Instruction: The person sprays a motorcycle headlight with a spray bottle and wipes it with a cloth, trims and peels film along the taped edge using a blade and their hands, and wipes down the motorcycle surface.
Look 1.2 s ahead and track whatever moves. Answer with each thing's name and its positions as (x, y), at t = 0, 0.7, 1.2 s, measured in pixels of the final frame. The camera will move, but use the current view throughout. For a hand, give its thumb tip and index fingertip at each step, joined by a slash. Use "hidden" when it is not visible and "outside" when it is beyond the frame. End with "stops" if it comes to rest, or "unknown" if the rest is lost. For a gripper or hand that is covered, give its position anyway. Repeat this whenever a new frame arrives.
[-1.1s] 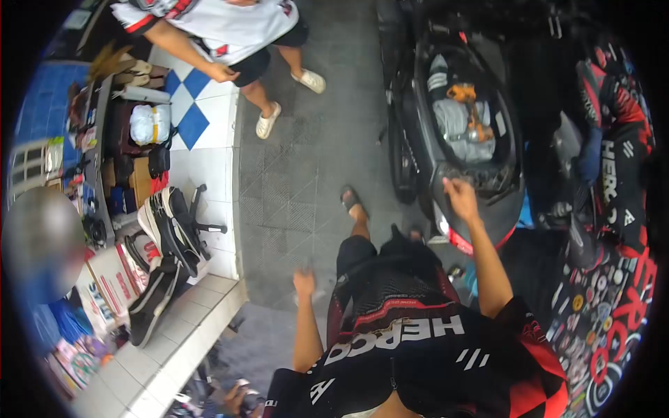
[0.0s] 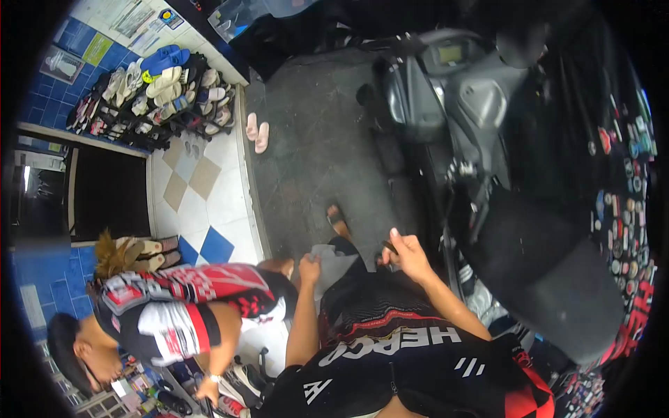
translucent gray film sheet: (331, 265) (268, 119) (281, 36)
left hand: (319, 256)/(311, 256) (272, 109)/(272, 106) (294, 32)/(294, 34)
right hand: (392, 231)/(388, 258) (362, 26)/(346, 40) outside

